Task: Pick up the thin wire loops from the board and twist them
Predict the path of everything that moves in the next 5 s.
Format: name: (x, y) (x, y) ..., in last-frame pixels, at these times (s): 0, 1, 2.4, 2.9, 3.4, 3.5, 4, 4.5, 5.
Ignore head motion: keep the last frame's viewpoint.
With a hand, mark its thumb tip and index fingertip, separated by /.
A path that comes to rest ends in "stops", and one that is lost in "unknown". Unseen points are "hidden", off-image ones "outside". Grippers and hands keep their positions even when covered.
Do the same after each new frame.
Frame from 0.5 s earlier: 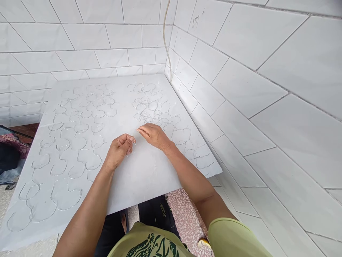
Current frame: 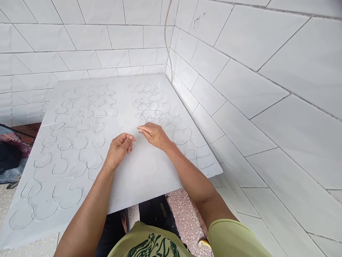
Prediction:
thin wire loop: (136, 136) (131, 141) (136, 142) (135, 140) (135, 138) (134, 139) (130, 138) stops
left hand: (133, 137)/(134, 142) (129, 134)/(131, 138) (132, 138)/(135, 141) (130, 137)/(134, 139) (132, 139)/(135, 141) (131, 138)/(135, 140) (128, 134)/(129, 136) (130, 137)/(131, 136) (126, 134)/(128, 133)
right hand: (142, 130)/(137, 132) (133, 141)/(135, 147) (137, 136)/(139, 140) (138, 135)/(138, 136) (138, 136)/(135, 135) (139, 136)/(135, 135) (136, 141)/(130, 142) (136, 141)/(129, 144) (135, 138)/(135, 143)

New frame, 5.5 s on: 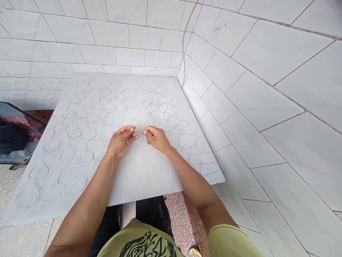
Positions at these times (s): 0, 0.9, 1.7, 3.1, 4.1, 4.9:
left hand: (134, 129)/(135, 128) (134, 127)/(138, 127) (139, 133)/(140, 133) (135, 135)/(138, 137) stops

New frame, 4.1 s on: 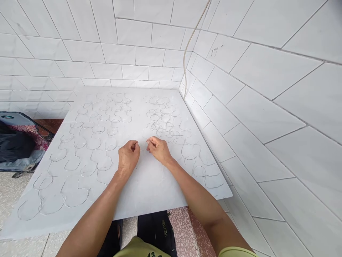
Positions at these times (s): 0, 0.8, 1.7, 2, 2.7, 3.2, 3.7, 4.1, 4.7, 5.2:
thin wire loop: (143, 143) (144, 141) (144, 142) (144, 142) (148, 142) (135, 136) (126, 132) stops
left hand: (138, 145)/(140, 146) (140, 141)/(141, 145) (140, 143)/(141, 146) (140, 143)/(141, 146) (149, 151)/(145, 160) (158, 171)/(157, 175) (158, 167)/(157, 172) (157, 167)/(156, 173) (158, 162)/(154, 168) (150, 152)/(144, 160)
right hand: (149, 142)/(147, 145) (151, 141)/(148, 143) (152, 144)/(146, 139) (152, 144)/(147, 140) (153, 141)/(148, 139) (140, 133)/(138, 135) (131, 130)/(130, 132) (131, 128)/(133, 129) (179, 168)/(176, 171) (154, 139)/(156, 141)

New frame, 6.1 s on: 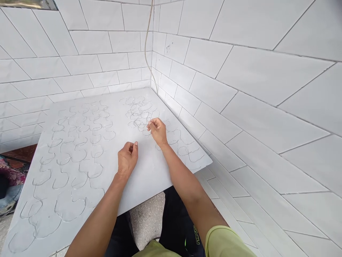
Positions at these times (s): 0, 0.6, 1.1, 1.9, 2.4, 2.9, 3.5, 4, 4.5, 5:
thin wire loop: (145, 129) (127, 141) (135, 141) (129, 132) (128, 134) (128, 138) (128, 136) (127, 134) (130, 139) (129, 142)
left hand: (137, 144)/(135, 152) (121, 137)/(125, 132) (139, 143)/(142, 152) (124, 136)/(127, 136) (126, 138)/(128, 138) (128, 138)/(129, 138) (127, 138)/(128, 136) (125, 139)/(128, 136) (131, 142)/(132, 139) (127, 143)/(130, 141)
right hand: (150, 122)/(150, 125) (129, 141)/(131, 143) (138, 128)/(137, 138) (136, 131)/(140, 135) (133, 136)/(134, 141) (131, 137)/(131, 142) (130, 134)/(132, 136) (132, 134)/(130, 136) (133, 135)/(129, 138) (132, 137)/(129, 139)

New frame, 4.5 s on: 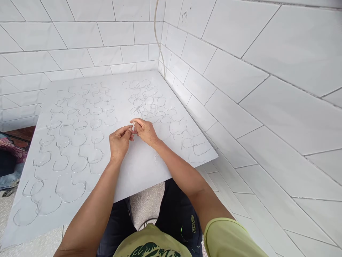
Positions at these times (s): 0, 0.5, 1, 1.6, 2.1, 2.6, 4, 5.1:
thin wire loop: (131, 126) (130, 129) (131, 131) (130, 132) (130, 131) stops
left hand: (131, 129)/(133, 126) (128, 130)/(131, 129) (125, 131)/(130, 129) (125, 132)/(130, 131) (126, 130)/(129, 130) (128, 126)/(129, 126) (126, 127)/(125, 129) (121, 125)/(123, 127)
right hand: (135, 122)/(130, 124) (133, 124)/(130, 126) (133, 125)/(132, 131) (133, 129)/(134, 135) (137, 128)/(130, 129) (136, 130)/(131, 135) (131, 130)/(131, 135) (132, 128)/(133, 134)

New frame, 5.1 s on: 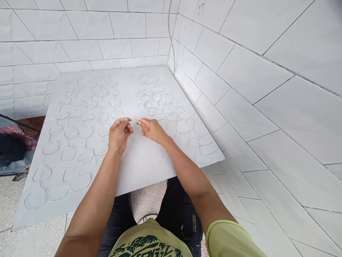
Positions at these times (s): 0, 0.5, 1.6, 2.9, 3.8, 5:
left hand: (129, 119)/(130, 122) (131, 118)/(133, 120) (133, 119)/(136, 120) (137, 124)/(136, 126) (140, 127)/(138, 131) (137, 124)/(136, 127)
right hand: (139, 123)/(139, 130) (138, 123)/(138, 129) (143, 118)/(140, 121) (143, 117)/(141, 111) (143, 117)/(143, 119) (142, 116)/(138, 121)

